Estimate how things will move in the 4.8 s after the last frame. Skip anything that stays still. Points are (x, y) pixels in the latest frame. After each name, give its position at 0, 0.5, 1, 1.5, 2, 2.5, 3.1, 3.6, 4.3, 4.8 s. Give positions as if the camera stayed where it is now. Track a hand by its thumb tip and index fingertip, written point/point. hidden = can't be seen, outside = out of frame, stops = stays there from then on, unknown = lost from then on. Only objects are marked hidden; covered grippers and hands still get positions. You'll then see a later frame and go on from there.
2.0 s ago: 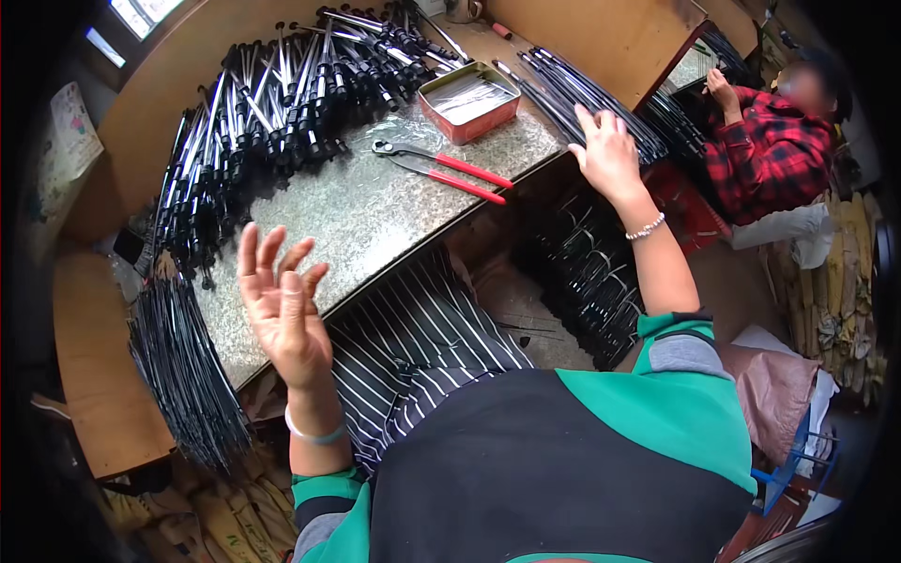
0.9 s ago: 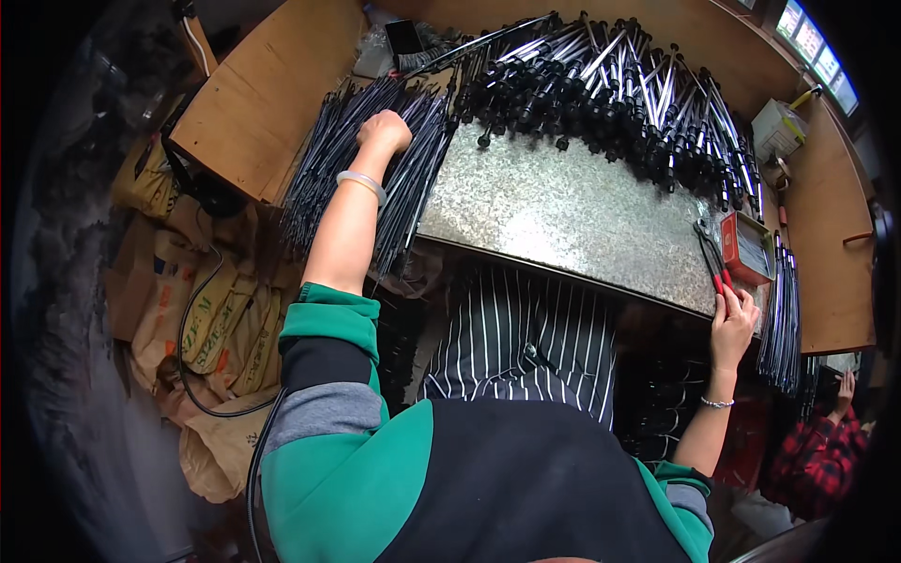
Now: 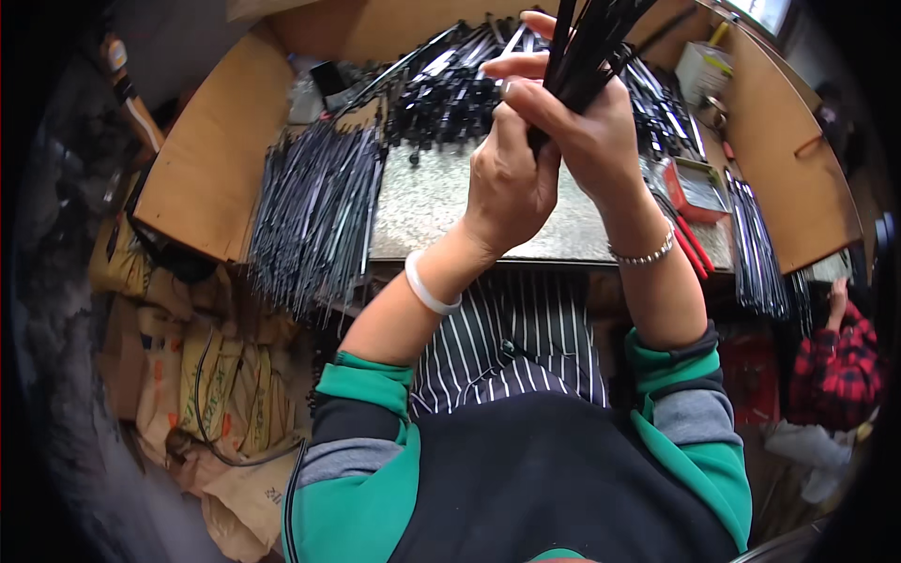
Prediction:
bundle of black umbrella ribs: (563, 87) (583, 142) (535, 264) (586, 245) (613, 216) (600, 200) (608, 191) (609, 190) (612, 199) (617, 198)
left hand: (551, 140)/(531, 91) (564, 216)/(555, 195) (541, 327)/(547, 353) (578, 368)/(566, 395) (598, 214)/(526, 91) (599, 139)/(582, 90) (605, 129)/(583, 83) (607, 136)/(602, 85) (611, 136)/(600, 87) (628, 149)/(594, 35)
right hand: (502, 93)/(521, 38) (553, 98)/(569, 135) (598, 216)/(624, 182) (584, 329)/(575, 308) (642, 337)/(608, 319) (635, 331)/(606, 295) (644, 314)/(622, 270) (648, 296)/(622, 265) (656, 282)/(635, 279) (666, 281)/(630, 272)

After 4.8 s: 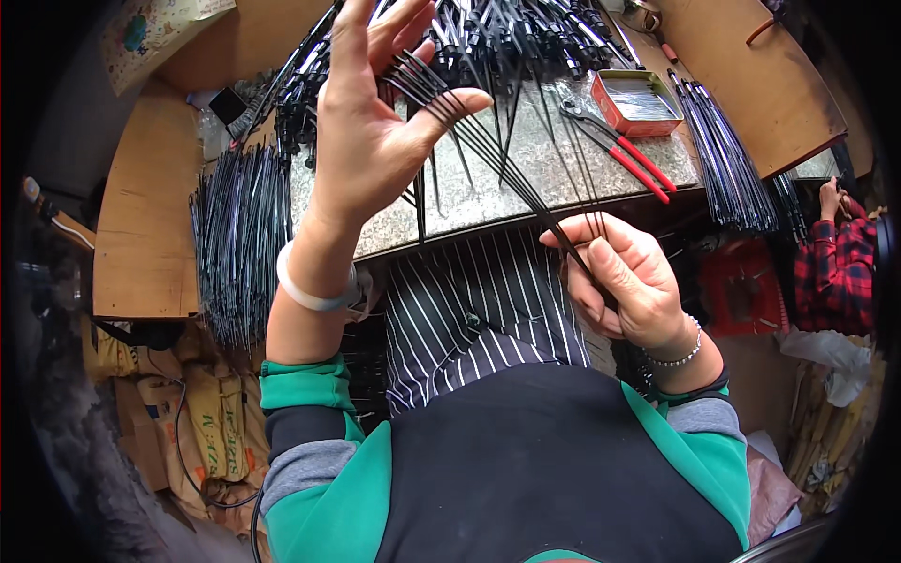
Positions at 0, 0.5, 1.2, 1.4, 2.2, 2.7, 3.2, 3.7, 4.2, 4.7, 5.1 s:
bundle of black umbrella ribs: (486, 152) (519, 112) (488, 125) (505, 174) stops
thin silver wire: hidden hidden hidden hidden hidden hidden hidden (545, 170) (530, 171) (523, 175) (517, 179)
left hand: (485, 82)/outside (542, 79)/outside (448, 39)/(481, 39) (500, 122)/(509, 117) (497, 196)/(493, 160) (502, 187)/(545, 176) (509, 188)/(549, 179) (505, 192)/(553, 180) (506, 190)/(546, 182) (512, 187)/(544, 182) (517, 189)/(546, 185)
right hand: (592, 238)/(545, 233) (610, 213)/(560, 169) (587, 291)/(573, 286) (546, 255)/(542, 251) (484, 181)/(476, 168) (632, 99)/(631, 89) (630, 97)/(633, 94) (572, 176)/(563, 163) (554, 183)/(544, 167) unknown

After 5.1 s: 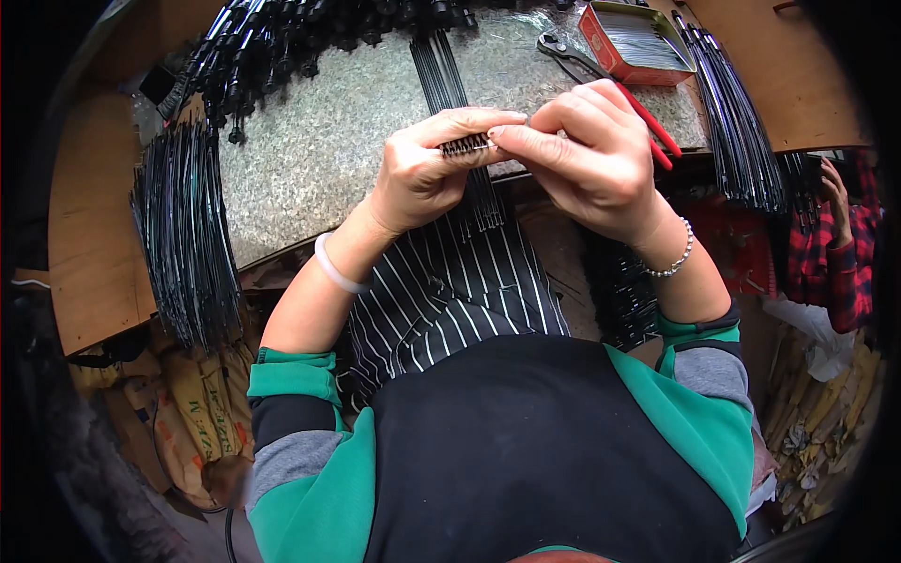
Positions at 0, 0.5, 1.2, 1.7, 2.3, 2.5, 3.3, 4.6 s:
bundle of black umbrella ribs: (460, 138) (459, 139) (455, 139) (461, 147) (466, 167) (469, 203) (408, 284) (397, 321)
thin silver wire: (479, 144) (469, 151) (449, 154) (462, 210) (545, 244) (528, 276) (347, 405) (329, 421)
thin silver wire: hidden hidden hidden hidden hidden hidden (499, 159) (466, 190)
left hand: (481, 149)/(520, 149) (470, 157)/(518, 151) (493, 161)/(506, 149) (463, 187)/(479, 144) (466, 240)/(518, 171) (485, 256)/(514, 191) (415, 371)/(430, 293) (422, 397)/(442, 313)
right hand: (527, 147)/(507, 130) (522, 148)/(500, 132) (508, 163)/(472, 144) (496, 216)/(491, 195) (627, 36)/(631, 33) (628, 36)/(634, 34) (532, 180)/(514, 162) (516, 245)/(495, 178)

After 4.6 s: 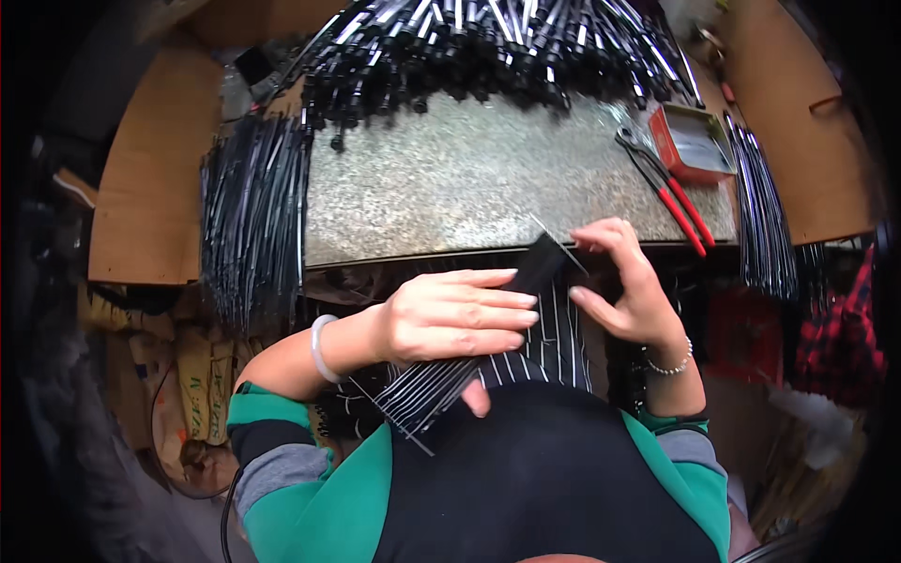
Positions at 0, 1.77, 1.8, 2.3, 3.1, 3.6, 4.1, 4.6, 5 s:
bundle of black umbrella ribs: (479, 338) (593, 254) (589, 255) (565, 233) (561, 220) (554, 226) (557, 218) (553, 225) (546, 224)
umbrella shaft with black cap: hidden (486, 254) (488, 255) (498, 255) (517, 251) (534, 243) stops
thin silver wire: (391, 417) (600, 171) (596, 170) (552, 140) (552, 134) (580, 136) (585, 146) (574, 146) (564, 147)
thin silver wire: (558, 242) (544, 350) (541, 351) hidden hidden hidden hidden hidden hidden
left hand: (483, 408)/(519, 337) (453, 163)/(480, 81) (456, 163)/(480, 80) (477, 168)/(460, 78) (505, 163)/(506, 100) (513, 142)/(557, 116) (530, 154)/(525, 107) (533, 167)/(531, 128) (557, 176)/(548, 120)
right hand: (574, 298)/(571, 238) (566, 287)/(537, 265) (564, 287)/(535, 265) (545, 277)/(516, 257) (547, 248)/(515, 233) (551, 235)/(518, 216) (543, 230)/(541, 198) (554, 222)/(539, 204) (537, 227)/(546, 190)

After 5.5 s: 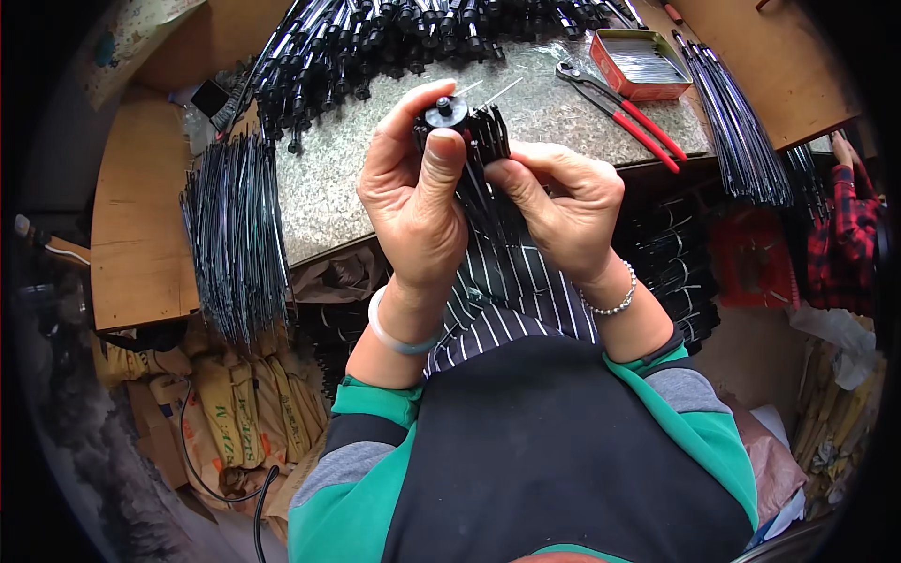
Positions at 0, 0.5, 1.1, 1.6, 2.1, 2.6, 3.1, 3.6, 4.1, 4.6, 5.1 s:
bundle of black umbrella ribs: (476, 176) (475, 186) (477, 184) (438, 215) (445, 227) (412, 206) (408, 201) (421, 204) (421, 222) (423, 231) (427, 221)
red-handled pliers: (622, 111) (622, 111) (622, 111) (622, 111) (622, 111) (604, 141) (551, 191) (548, 195) (543, 217) (548, 254) (535, 222)
umbrella shaft with black cap: (466, 183) (471, 188) (475, 184) (438, 215) (445, 227) (412, 206) (408, 201) (421, 204) (421, 222) (423, 231) (427, 221)
thin silver wire: (481, 101) (479, 110) (470, 111) (451, 177) (474, 202) (433, 163) (434, 157) (437, 162) (436, 186) (440, 197) (444, 189)
left hand: (451, 138)/(433, 85) (412, 137)/(454, 86) (371, 127)/(448, 75) (485, 169)/(464, 137) (492, 175)/(464, 129) (441, 153)/(434, 132) (437, 150)/(432, 131) (447, 157)/(442, 138) (462, 167)/(457, 140) (469, 184)/(467, 164) (470, 183)/(464, 162)
right hand: (495, 168)/(495, 144) (494, 168)/(489, 149) (492, 164)/(481, 160) (478, 251)/(496, 153) (560, 157)/(551, 189) (621, 201)/(627, 189) (592, 260)/(600, 226) (593, 262)/(600, 228) (590, 293)/(578, 237) (597, 329)/(570, 297) (582, 256)/(559, 184)

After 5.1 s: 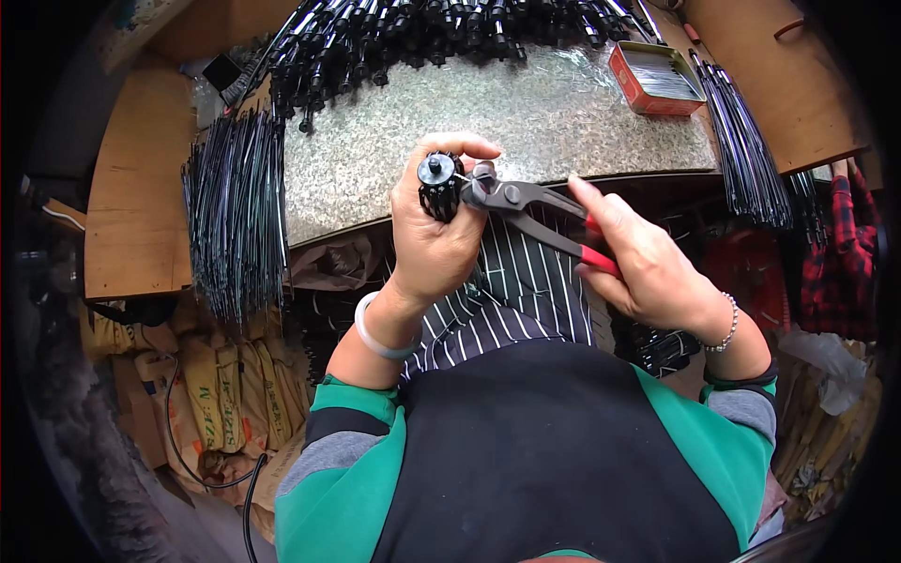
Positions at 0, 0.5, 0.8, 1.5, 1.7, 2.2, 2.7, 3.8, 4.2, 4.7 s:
bundle of black umbrella ribs: (442, 208) (464, 210) (422, 197) (518, 92) (515, 76) (539, 76) (528, 68) (519, 57) (533, 62) (524, 65)
red-handled pliers: (549, 218) (574, 201) (603, 123) (657, 107) stops
umbrella shaft with black cap: (442, 208) (464, 210) (422, 197) (507, 29) (502, 12) outside outside outside outside outside
thin silver wire: hidden hidden (531, 282) (455, 13) (454, 7) outside outside outside (553, 21) (531, 13)
left hand: (489, 175)/(485, 153) (492, 171)/(497, 147) (383, 102)/(408, 57) (509, 87)/(467, 24) (516, 35)/outside (538, 2)/outside outside outside (508, 1)/outside (537, 9)/outside
right hand: (590, 257)/(574, 184) (611, 240)/(622, 217) (621, 160)/(630, 131) (480, 101)/(468, 53) (479, 121)/(519, 13) (554, 67)/outside (545, 50)/(623, 9) (523, 68)/(552, 46) (535, 86)/(545, 40) (531, 83)/(542, 36)

